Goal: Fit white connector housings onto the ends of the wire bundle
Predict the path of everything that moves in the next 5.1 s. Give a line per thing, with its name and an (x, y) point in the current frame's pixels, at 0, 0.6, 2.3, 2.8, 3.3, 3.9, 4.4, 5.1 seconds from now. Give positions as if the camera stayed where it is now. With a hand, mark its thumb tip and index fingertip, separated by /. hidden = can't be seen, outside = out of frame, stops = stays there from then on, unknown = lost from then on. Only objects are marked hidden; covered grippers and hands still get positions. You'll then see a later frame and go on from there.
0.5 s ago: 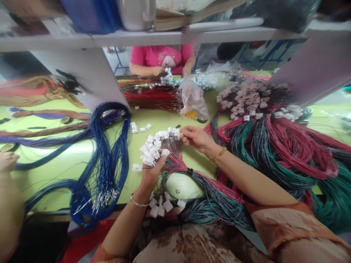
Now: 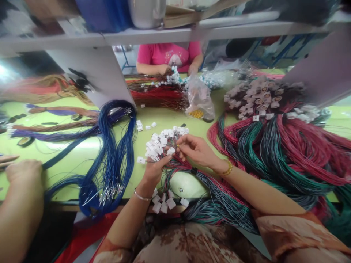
right hand: (177, 146)/(177, 147) (178, 152)/(175, 153) (199, 119)/(198, 118) (197, 122)/(195, 121) (194, 123)/(194, 124) (181, 145)/(180, 143) (176, 150)/(176, 151) (179, 152)/(175, 155)

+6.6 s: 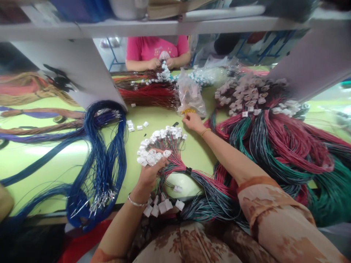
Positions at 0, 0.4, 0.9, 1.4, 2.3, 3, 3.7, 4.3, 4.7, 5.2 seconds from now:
clear plastic bag of yellow parts: (190, 96) (190, 96) (190, 96) (190, 96) (190, 96) (187, 101) (190, 104) stops
left hand: (168, 157)/(164, 157) (166, 158)/(162, 153) (165, 158)/(161, 153) (165, 156)/(161, 153) (177, 163)/(171, 172) (180, 166)/(176, 173) (185, 178)/(183, 178) (173, 159)/(170, 154) (168, 158)/(165, 150) (171, 161)/(164, 151)
right hand: (184, 121)/(184, 122) (172, 144)/(171, 143) (171, 151)/(166, 154) (170, 155)/(163, 152) (187, 130)/(184, 131) (187, 127)/(182, 122) (191, 133)/(189, 130) (187, 131)/(189, 131) (175, 149)/(174, 147) (174, 155)/(171, 154)

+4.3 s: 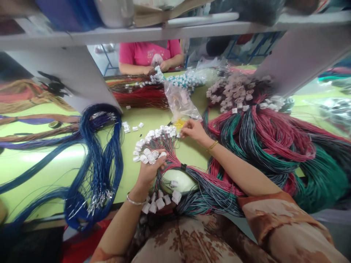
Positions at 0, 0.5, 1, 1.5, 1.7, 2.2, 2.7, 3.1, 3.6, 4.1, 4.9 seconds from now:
left hand: (167, 156)/(164, 151) (162, 154)/(160, 148) (164, 158)/(158, 149) (166, 157)/(158, 150) (166, 157)/(158, 150) (161, 154)/(157, 151) (178, 165)/(171, 167) (173, 166)/(175, 162) (165, 160)/(169, 155) (166, 162)/(162, 159) (163, 158)/(162, 152)
right hand: (181, 130)/(183, 129) (168, 145)/(167, 144) (167, 151)/(164, 150) (166, 151)/(170, 146) (167, 153)/(165, 151) (164, 159)/(159, 153) (176, 220)/(168, 221) (186, 129)/(183, 130) (185, 129)/(183, 126) (166, 153)/(166, 153) (167, 152)/(166, 154)

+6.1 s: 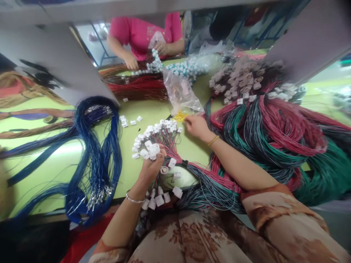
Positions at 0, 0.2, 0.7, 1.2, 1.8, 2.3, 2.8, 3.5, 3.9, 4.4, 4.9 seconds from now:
right hand: (186, 123)/(183, 122) (188, 122)/(185, 122) (182, 120)/(184, 119) (168, 141)/(167, 140) (167, 148)/(164, 151) (163, 162)/(154, 157) (190, 122)/(189, 123) (170, 136)/(169, 134) (167, 144)/(164, 147) (168, 146)/(166, 149) (165, 157)/(156, 153)

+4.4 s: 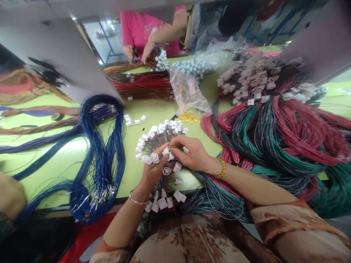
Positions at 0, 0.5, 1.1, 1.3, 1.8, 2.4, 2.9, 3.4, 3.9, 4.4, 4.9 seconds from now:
left hand: (168, 155)/(169, 145) (167, 153)/(168, 147) (162, 152)/(169, 159) (167, 153)/(169, 159) (165, 152)/(166, 150) (168, 156)/(165, 152) (170, 154)/(169, 163) (170, 154)/(170, 160) (170, 154)/(170, 155) (168, 153)/(171, 150) (164, 152)/(167, 152)
right hand: (173, 148)/(171, 151) (169, 159)/(160, 155) (193, 123)/(192, 124) (189, 122)/(188, 122) (171, 149)/(169, 151) (173, 151)/(170, 155) (171, 152)/(166, 152) (187, 124)/(188, 123) (190, 119)/(189, 118) (170, 144)/(169, 141) (171, 150)/(167, 154)

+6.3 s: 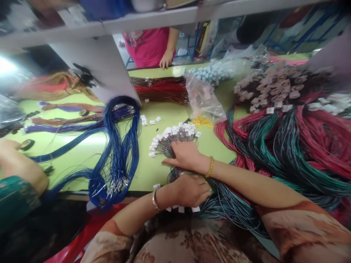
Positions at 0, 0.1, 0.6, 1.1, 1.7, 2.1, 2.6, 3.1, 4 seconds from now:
left hand: (211, 196)/(204, 196) (212, 196)/(205, 194) (175, 156)/(171, 156) (172, 149)/(169, 145) (180, 152)/(173, 148) (176, 150)/(171, 146) (170, 146)/(168, 148) (173, 148)/(170, 145) (172, 149)/(168, 147)
right hand: (164, 161)/(173, 153) (166, 160)/(173, 154) (171, 157)/(173, 156) (201, 125)/(200, 129) (200, 125)/(201, 127) (188, 130)/(189, 129) (173, 165)/(171, 163) (178, 143)/(178, 145) (173, 156)/(167, 153)

